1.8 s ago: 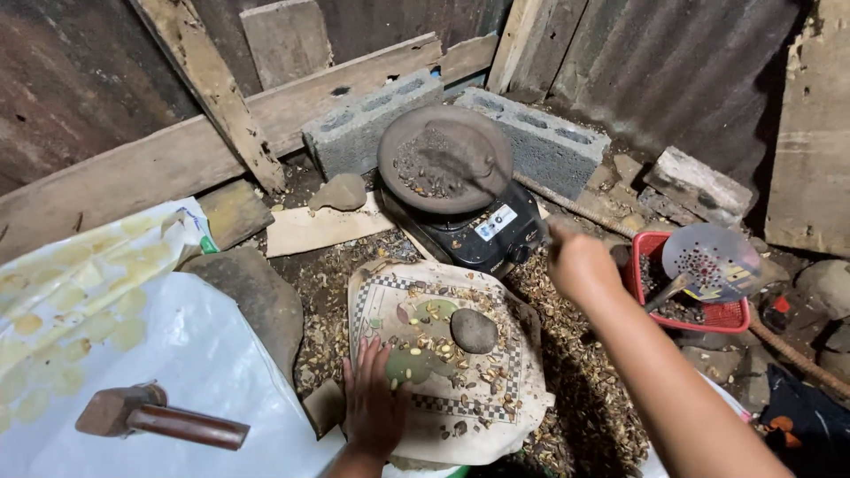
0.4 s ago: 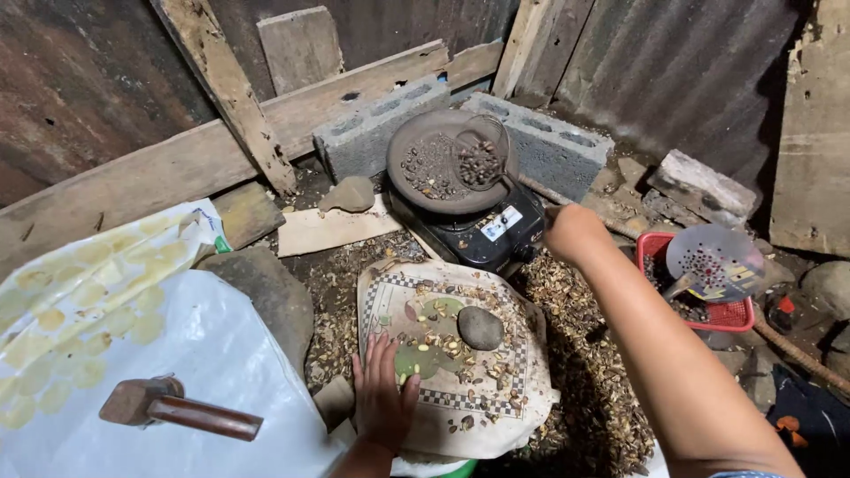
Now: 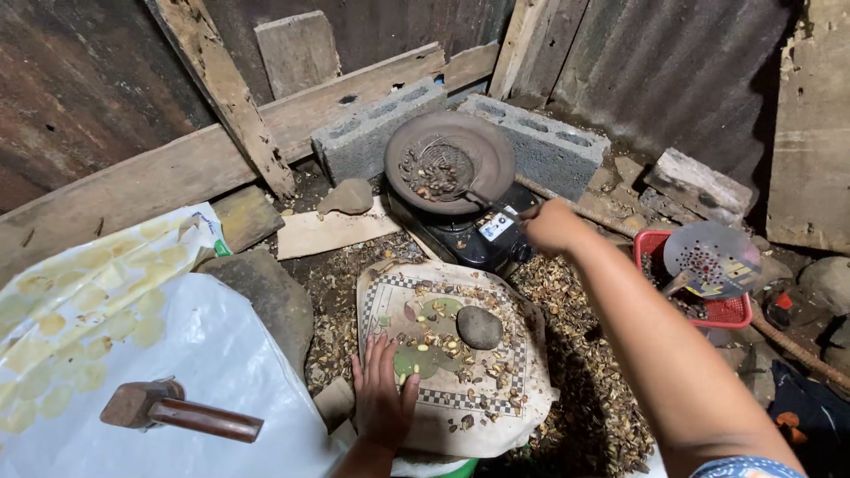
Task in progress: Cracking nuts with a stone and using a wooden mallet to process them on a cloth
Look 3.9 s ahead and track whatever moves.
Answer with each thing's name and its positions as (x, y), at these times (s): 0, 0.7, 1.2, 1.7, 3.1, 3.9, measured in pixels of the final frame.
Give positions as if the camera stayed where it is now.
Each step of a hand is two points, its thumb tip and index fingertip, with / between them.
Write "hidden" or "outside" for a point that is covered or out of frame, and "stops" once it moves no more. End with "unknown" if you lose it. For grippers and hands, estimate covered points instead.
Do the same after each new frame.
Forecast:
long-handled wire skimmer: (475, 198) (467, 177) (479, 194) (493, 194) (491, 196) (467, 192)
right hand: (527, 229)/(518, 230) (517, 220)/(511, 210) (535, 234)/(524, 230) (550, 227)/(543, 220) (539, 233)/(531, 227) (522, 232)/(513, 225)

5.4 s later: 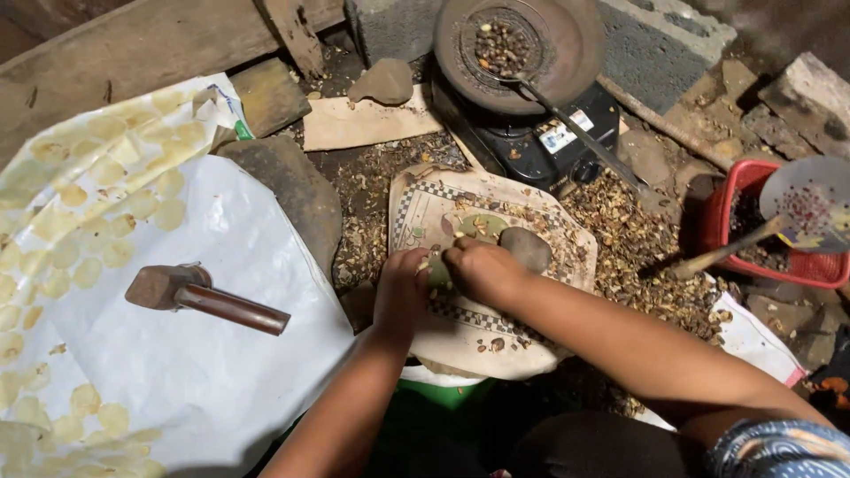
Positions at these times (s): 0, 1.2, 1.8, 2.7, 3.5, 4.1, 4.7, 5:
wooden-handled mallet: (199, 297) (199, 297) (199, 297) (92, 218) (29, 185) (139, 246) (64, 237) (87, 260)
handful of pale shelled kernels: (428, 263) (446, 278) (228, 190) hidden hidden hidden hidden hidden
left hand: (430, 267)/(428, 251) (451, 279)/(457, 284) (235, 186)/(251, 159) (161, 254)/(149, 250) (145, 263)/(139, 252) (111, 305)/(94, 293) (128, 289)/(115, 288) (112, 303)/(99, 295)
right hand: (455, 269)/(457, 260) (478, 266)/(486, 268) (341, 211)/(341, 192) (92, 238)/(134, 230) (48, 216)/(71, 224) (130, 260)/(164, 237) (65, 255)/(105, 242) (88, 286)/(125, 278)

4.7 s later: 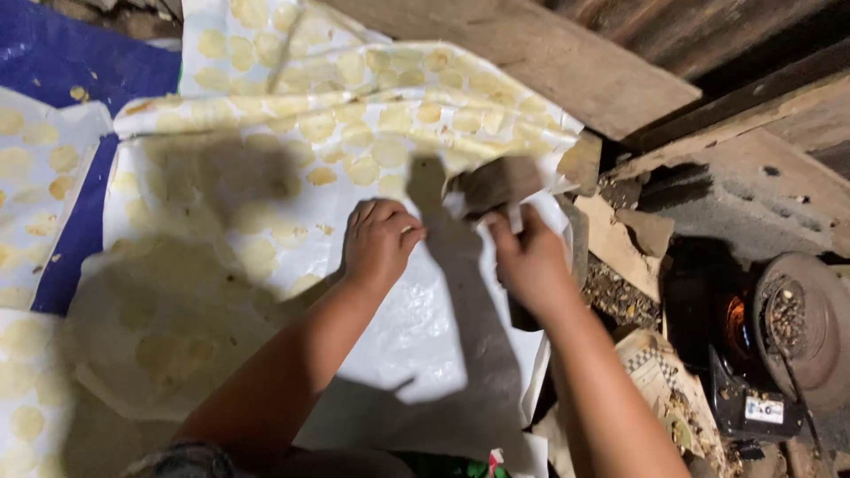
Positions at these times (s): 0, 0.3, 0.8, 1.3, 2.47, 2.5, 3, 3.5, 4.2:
wooden-handled mallet: (505, 206) (481, 226) (569, 190) (451, 226) (416, 210) (398, 222) (396, 235) (459, 208) (399, 218)
left hand: (418, 234)/(414, 226) (399, 234)/(401, 221) (410, 237)/(405, 227) (383, 220)/(369, 216) (360, 232)/(353, 218) (355, 238)/(348, 225) (335, 259)/(341, 242) (357, 233)/(350, 207) (324, 218)/(321, 201)
right hand: (493, 220)/(506, 226) (464, 247)/(474, 255) (537, 212)/(553, 239) (442, 240)/(467, 235) (428, 232)/(437, 238) (412, 241)/(432, 237) (394, 247)/(427, 236) (431, 235)/(435, 246) (395, 238)/(426, 229)

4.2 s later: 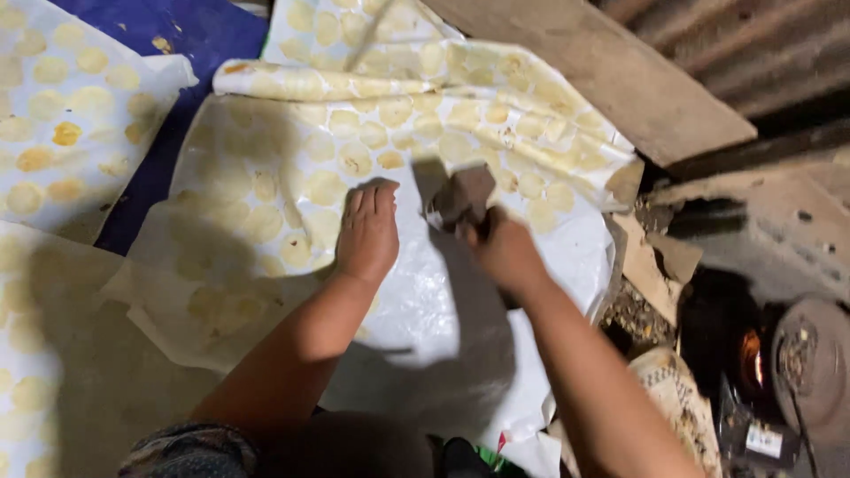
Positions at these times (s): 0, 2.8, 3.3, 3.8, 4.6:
long-handled wire skimmer: (797, 405) outside outside stops
wooden-handled mallet: (467, 210) (563, 264) stops
right hand: (460, 229)/(486, 224) outside (788, 342)/(798, 353) (808, 365)/(800, 358) outside

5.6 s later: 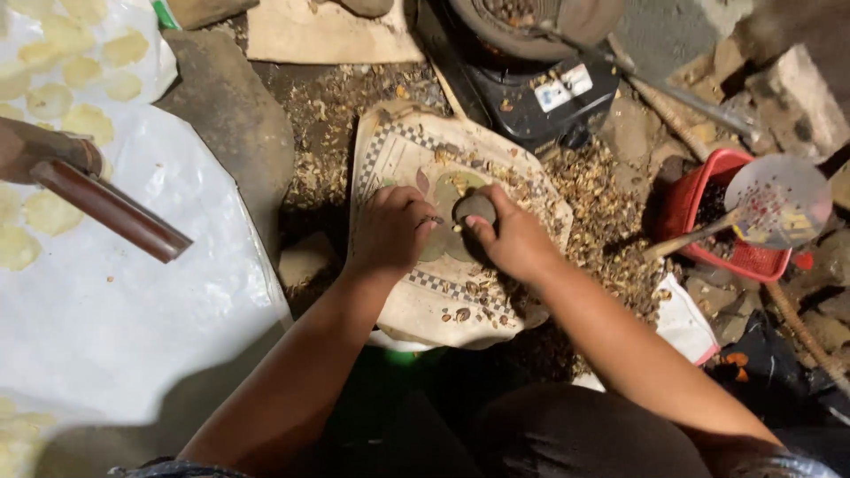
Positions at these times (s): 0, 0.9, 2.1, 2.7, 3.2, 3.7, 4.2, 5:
round grey stone: (474, 214) (459, 219) (454, 193) (448, 213) (444, 202) (450, 198) (456, 209) (435, 201)
handful of dark roasted nuts: (436, 220) (427, 220) (420, 203) (415, 215) hidden hidden hidden hidden
left hand: (434, 226)/(430, 217) (433, 225)/(424, 216) (425, 208)/(419, 198) (422, 220)/(419, 200) (424, 212)/(419, 204) (416, 222)/(416, 213) (431, 219)/(426, 209) (414, 218)/(413, 212)
right hand: (465, 226)/(471, 195) (461, 240)/(458, 204) (454, 206)/(463, 178) (454, 234)/(442, 202) (446, 223)/(443, 191) (452, 211)/(453, 176) (464, 234)/(464, 198) (438, 223)/(435, 193)

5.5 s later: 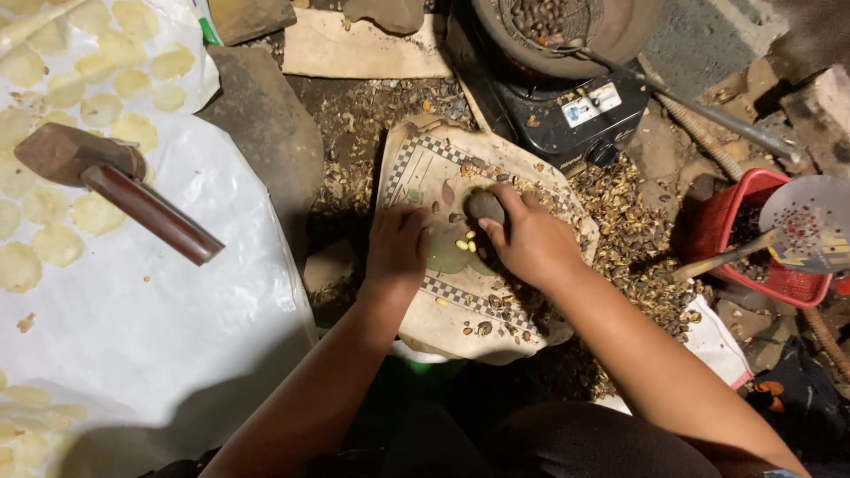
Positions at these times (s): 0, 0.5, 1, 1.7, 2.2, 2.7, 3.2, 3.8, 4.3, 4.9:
round grey stone: (483, 208) (469, 203) (441, 209) (466, 208) (456, 196) (428, 206) (450, 193) (440, 211) (539, 272) (544, 277)
left hand: (431, 230)/(430, 216) (442, 218)/(439, 202) (435, 226)/(422, 215) (447, 223)/(440, 212) (413, 216)/(422, 202) (418, 232)/(413, 196) (433, 233)/(420, 194) (432, 238)/(418, 197) (421, 271)/(418, 233) (390, 395)/(379, 382)
right hand: (486, 226)/(491, 191) (466, 217)/(476, 191) (450, 232)/(444, 193) (475, 229)/(474, 196) (456, 214)/(463, 185) (435, 226)/(429, 190) (453, 210)/(459, 177) (440, 231)/(439, 203) (525, 308)/(527, 250) (577, 313)/(586, 326)

